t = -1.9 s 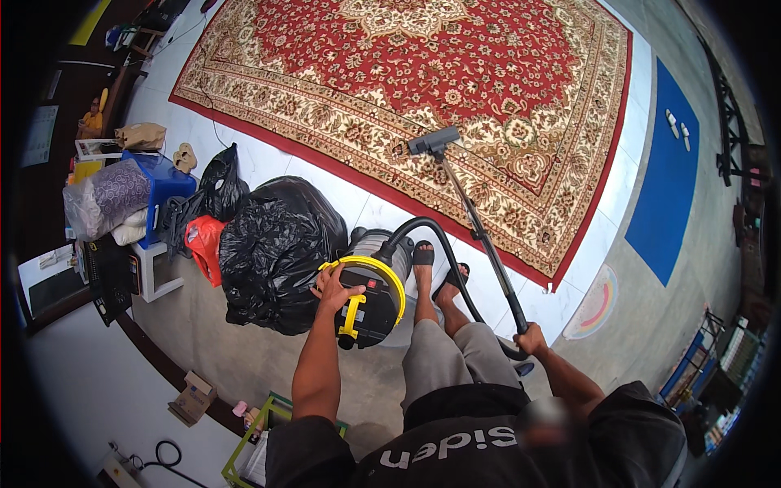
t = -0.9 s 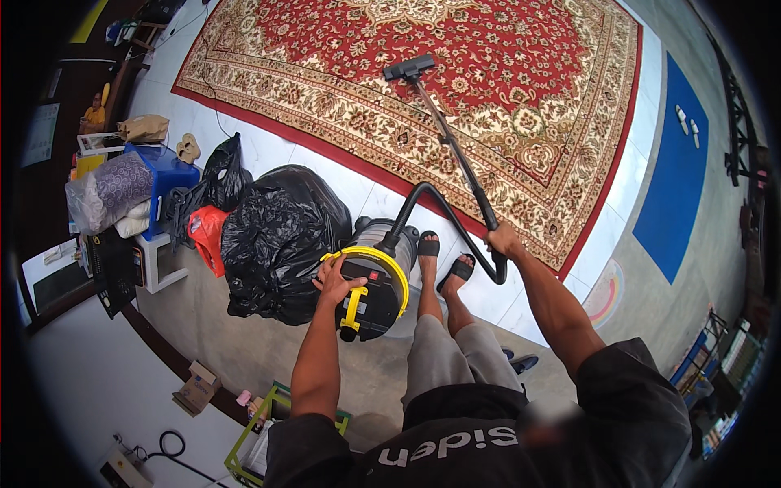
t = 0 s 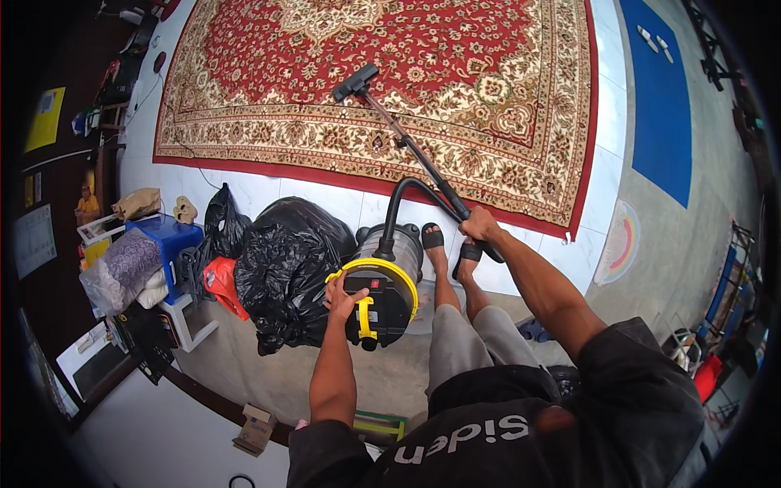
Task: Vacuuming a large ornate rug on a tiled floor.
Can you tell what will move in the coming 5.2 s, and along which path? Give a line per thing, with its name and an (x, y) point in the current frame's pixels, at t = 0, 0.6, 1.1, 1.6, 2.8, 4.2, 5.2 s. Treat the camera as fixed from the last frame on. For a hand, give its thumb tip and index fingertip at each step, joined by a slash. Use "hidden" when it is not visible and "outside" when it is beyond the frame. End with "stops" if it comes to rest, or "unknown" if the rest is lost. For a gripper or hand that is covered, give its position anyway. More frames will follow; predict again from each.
vacuum wand with floor nozzle: (408, 143) (485, 265) (450, 157) (483, 267) (470, 201) (516, 272) (541, 276)
left hand: (370, 294)/(344, 272) (359, 297)/(338, 273) (352, 290)/(332, 267) (352, 291)/(331, 272) (366, 301)/(344, 279) (524, 329)/(532, 317) (553, 313)/(557, 300)
right hand: (465, 228)/(472, 233) (520, 389)/(525, 383) (478, 261)/(480, 261) (508, 381)/(508, 376) (503, 325)/(507, 327) (536, 372)/(543, 375) (575, 350)/(582, 350)

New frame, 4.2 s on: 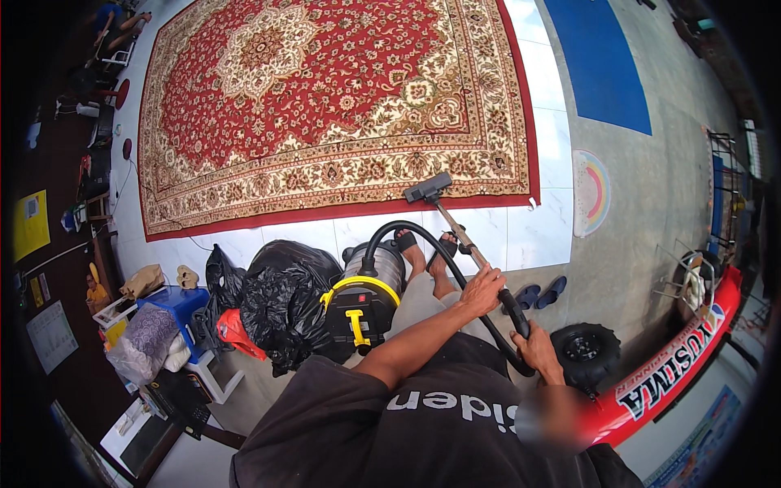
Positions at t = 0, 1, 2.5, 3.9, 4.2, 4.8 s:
vacuum wand with floor nozzle: (471, 248) (499, 245) (443, 225) (538, 259) (543, 199) (518, 239)
left hand: (499, 298)/(502, 284) (527, 276)/(527, 262) (474, 256)/(484, 222) (557, 288)/(556, 274) (539, 238)/(535, 209) (367, 304)/(364, 305)
right hand: (514, 333)/(526, 335) (551, 303)/(562, 302) (498, 264)/(514, 270) (584, 309)/(590, 312) (576, 255)/(574, 263) (547, 306)/(546, 318)

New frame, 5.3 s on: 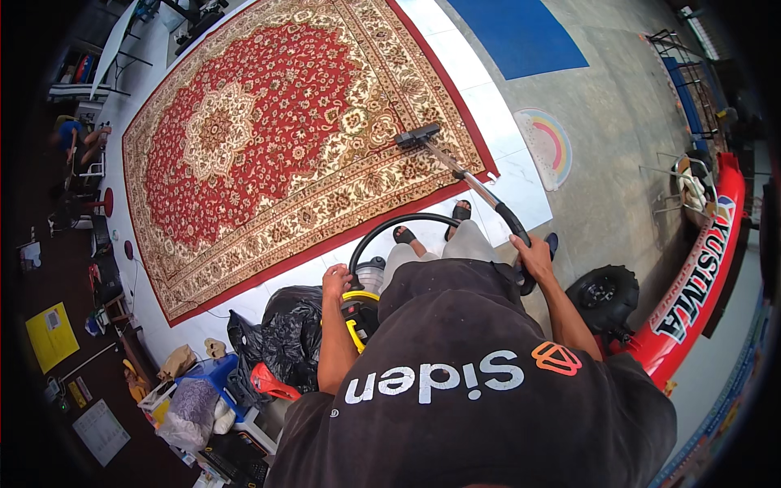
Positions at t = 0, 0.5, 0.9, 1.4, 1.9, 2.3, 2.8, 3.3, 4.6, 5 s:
vacuum wand with floor nozzle: (469, 179) (457, 152) (498, 222) (467, 95) (522, 202) (522, 205) (510, 216) (511, 187) (497, 145) (482, 104)
left hand: (345, 265)/(344, 266) (353, 285)/(351, 284) (377, 304)/(377, 303) (354, 245)/(351, 244) (409, 303)/(407, 305) (359, 228)/(356, 228) (355, 298)/(355, 300) (379, 281)/(377, 283) (396, 353)/(394, 355) (438, 326)/(436, 329)
right hand: (513, 236)/(520, 250) (491, 194)/(503, 210) (541, 286)/(545, 298) (495, 119)/(501, 142) (556, 268)/(559, 282) (552, 268)/(554, 281) (531, 294)/(534, 291) (549, 260)/(549, 257) (540, 211)/(542, 211) (519, 156)/(523, 157)

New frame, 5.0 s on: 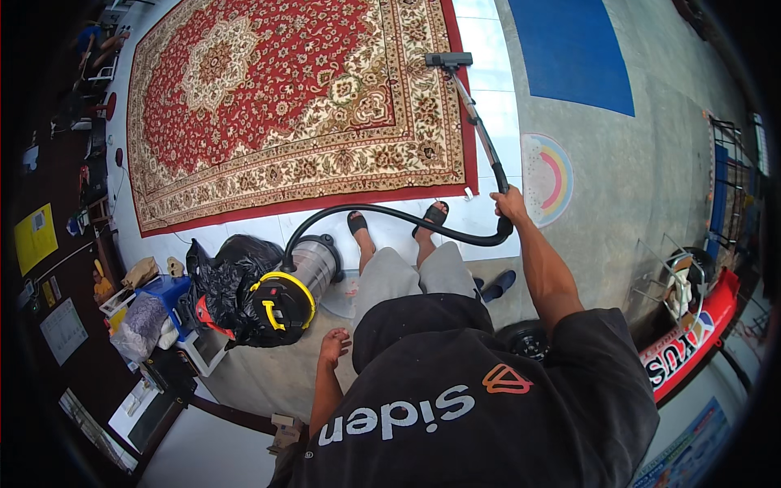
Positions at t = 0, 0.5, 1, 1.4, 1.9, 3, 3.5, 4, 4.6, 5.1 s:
vacuum wand with floor nozzle: (476, 122) (468, 246) (441, 261) (428, 283) (432, 251) (415, 280) (391, 241) (413, 273) (398, 217) (422, 291)
left hand: (346, 331)/(346, 330) (301, 306)/(298, 298) (281, 295)/(281, 291) (291, 290)/(292, 288) (273, 290)/(274, 289) (279, 293)/(281, 291) (398, 270)/(410, 241) (432, 310)/(434, 304) (422, 247)/(423, 242) (450, 328)/(448, 325)
right hand: (494, 195)/(499, 196) (475, 335)/(479, 333) (434, 342)/(435, 345) (430, 370)/(432, 367) (429, 328)/(431, 329) (427, 353)/(433, 351) (411, 315)/(420, 310) (430, 348)/(438, 356) (424, 288)/(435, 294) (453, 369)/(467, 370)

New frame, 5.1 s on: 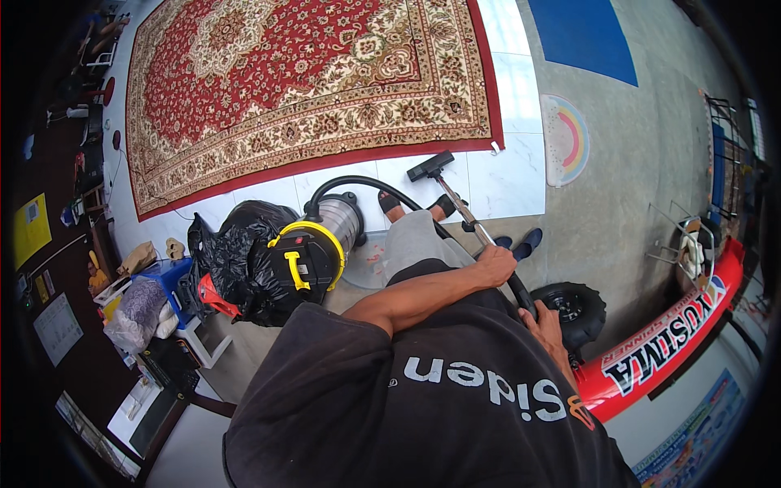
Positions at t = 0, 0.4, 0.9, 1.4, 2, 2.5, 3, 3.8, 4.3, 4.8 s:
vacuum wand with floor nozzle: (475, 226) (419, 167) (460, 220) (466, 232) (453, 227) (449, 256) (461, 232) (498, 241) (441, 255) (453, 242)
left hand: (502, 269)/(500, 266) (452, 201)/(450, 199) (490, 262)/(488, 259) (491, 276)/(489, 274) (476, 280)/(473, 278) (468, 304)/(466, 302) (468, 282)/(464, 280) (345, 226)/(346, 213) (338, 245)/(339, 244) (329, 215)/(331, 215)
right hand: (521, 305)/(531, 309) (470, 234)/(484, 238) (505, 295)/(517, 300) (505, 312)/(517, 316) (482, 321)/(491, 325) (468, 341)/(477, 346) (465, 316)/(463, 329) (493, 315)/(490, 325) (453, 338)/(455, 346) (467, 319)/(469, 327)

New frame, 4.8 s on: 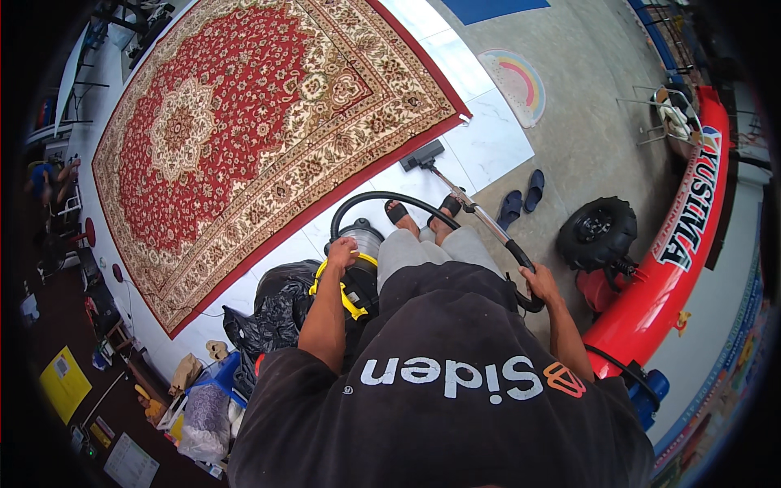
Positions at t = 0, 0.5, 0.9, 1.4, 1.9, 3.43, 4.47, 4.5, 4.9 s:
vacuum wand with floor nozzle: (473, 209) (476, 214) (489, 236) (491, 232) (498, 218) (463, 201) (422, 167) (422, 169) (346, 151)
left hand: (354, 241)/(356, 241) (359, 250)/(360, 251) (339, 246)/(340, 246) (334, 240)/(335, 239) (319, 239)/(320, 239) (341, 271)/(343, 271) (383, 306)/(374, 312) (383, 303)/(373, 310) (407, 217)/(397, 220)
right hand: (521, 268)/(527, 276) (518, 280)/(523, 283) (527, 302)/(530, 303) (522, 295)/(526, 300) (515, 288)/(519, 293) (551, 267)/(556, 260) (528, 195)/(529, 187) (526, 197)/(528, 189) (425, 180)/(434, 175)

